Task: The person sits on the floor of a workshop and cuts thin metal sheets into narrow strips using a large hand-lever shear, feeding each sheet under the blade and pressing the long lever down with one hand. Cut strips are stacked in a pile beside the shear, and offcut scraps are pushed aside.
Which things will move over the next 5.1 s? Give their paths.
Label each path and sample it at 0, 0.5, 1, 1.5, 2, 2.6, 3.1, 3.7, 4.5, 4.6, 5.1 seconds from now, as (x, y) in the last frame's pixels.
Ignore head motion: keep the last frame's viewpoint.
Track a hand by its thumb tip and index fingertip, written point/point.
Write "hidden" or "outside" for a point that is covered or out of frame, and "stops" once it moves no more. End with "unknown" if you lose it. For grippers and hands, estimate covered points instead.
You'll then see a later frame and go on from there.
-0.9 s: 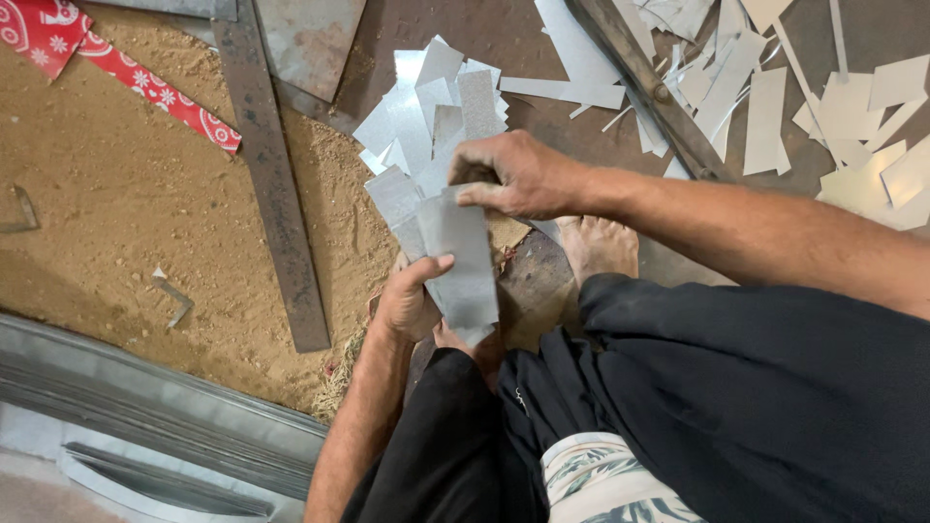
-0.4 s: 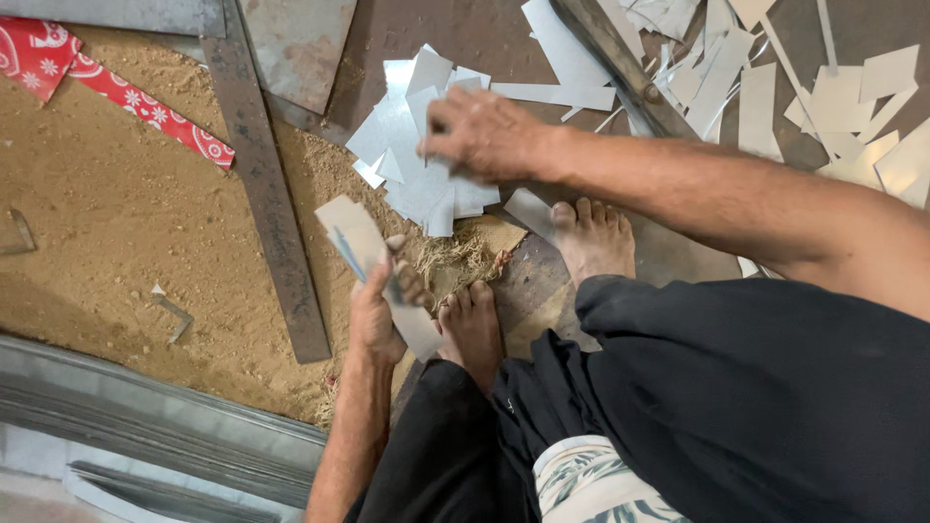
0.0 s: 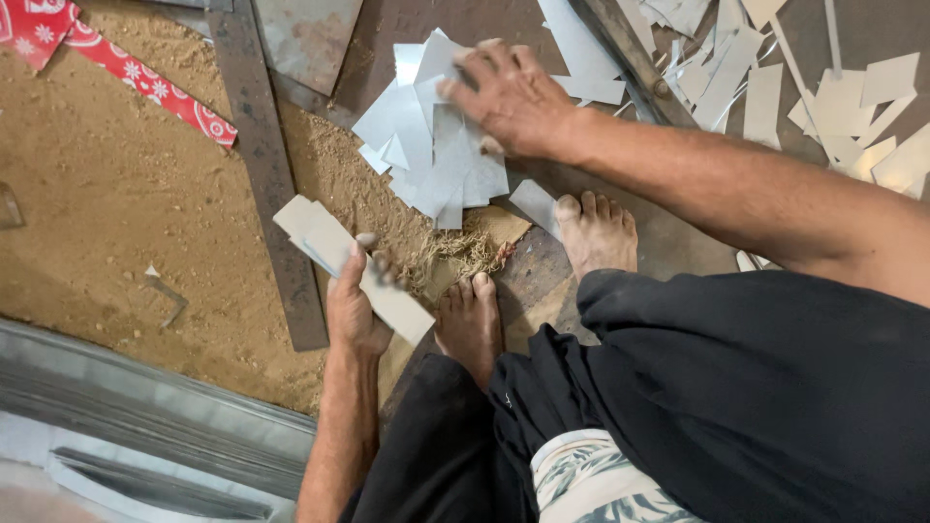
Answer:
stack of metal strips: (353, 269) (380, 252) (365, 253) (381, 246) (359, 260) (371, 272) (372, 254) (366, 262) (370, 257) (373, 254) (368, 274)
silver metal strip: (480, 172) (481, 212) hidden hidden hidden hidden hidden hidden hidden hidden hidden
silver metal strip: hidden hidden (453, 164) (402, 261) hidden hidden hidden hidden hidden hidden hidden
silver metal strip: hidden hidden hidden (470, 137) (462, 159) hidden hidden hidden hidden hidden hidden
silver metal strip: hidden hidden (440, 117) (440, 117) (440, 117) (434, 137) (384, 252) hidden hidden hidden hidden
silver metal strip: hidden hidden hidden hidden hidden hidden (442, 117) (419, 137) hidden hidden hidden
silver metal strip: hidden hidden hidden hidden hidden hidden hidden hidden (467, 139) (441, 161) hidden
silver metal strip: hidden hidden hidden hidden hidden hidden (443, 75) (443, 75) (443, 75) (443, 75) (419, 104)
left hand: (353, 245)/(374, 237) (381, 240)/(406, 228) (368, 240)/(384, 234) (370, 249)/(396, 224) (368, 243)/(376, 233) (371, 253)/(385, 246) (355, 258)/(381, 234) (374, 246)/(382, 233) (382, 246)/(382, 228) (382, 253)/(387, 228) (373, 265)/(378, 250)
right hand: (484, 134)/(446, 99) (474, 129)/(453, 123) (494, 135)/(476, 130) (459, 204)/(458, 195) (492, 138)/(490, 133) (426, 160)/(416, 165) (408, 202)/(414, 194) (453, 142)/(463, 136) (493, 136)/(498, 129) (481, 180)/(489, 170) (442, 46)/(432, 41)

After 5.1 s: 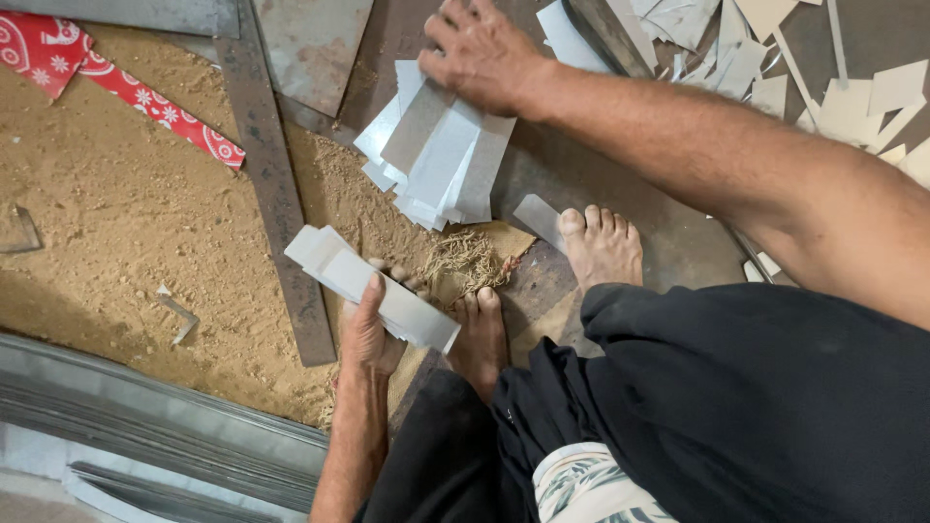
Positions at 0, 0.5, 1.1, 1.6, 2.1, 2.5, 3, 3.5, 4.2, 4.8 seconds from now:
stack of metal strips: (372, 288) (378, 262) (383, 266) (374, 285) (375, 277) (364, 292) (385, 270) (369, 295) (376, 247) (426, 175)
silver metal strip: (418, 125) (398, 272) hidden hidden hidden hidden hidden hidden hidden hidden
silver metal strip: (485, 163) (485, 163) (433, 183) hidden hidden hidden hidden hidden hidden hidden
silver metal strip: hidden (448, 136) (448, 136) (434, 150) (390, 285) hidden hidden hidden hidden hidden
silver metal strip: hidden hidden hidden hidden (421, 118) (421, 155) (417, 285) hidden hidden hidden
silver metal strip: hidden hidden hidden hidden hidden hidden (415, 90) (413, 84) (362, 192) hidden
left hand: (376, 279)/(382, 264) (377, 247)/(387, 224) (395, 258)/(390, 241) (381, 267)/(382, 257) (386, 267)/(382, 243) (378, 280)/(373, 258) (398, 267)/(393, 245) (380, 278)/(374, 266) (372, 238)/(380, 221) (452, 213)/(408, 189)
right hand: (442, 62)/(432, 58) (445, 259)/(446, 246) (468, 212)/(464, 206) (470, 99)/(464, 99) (431, 248)/(424, 234) (430, 109)/(431, 108) (431, 266)/(444, 252) (448, 102)/(430, 55) (418, 204)/(409, 191) (473, 172)/(460, 162)

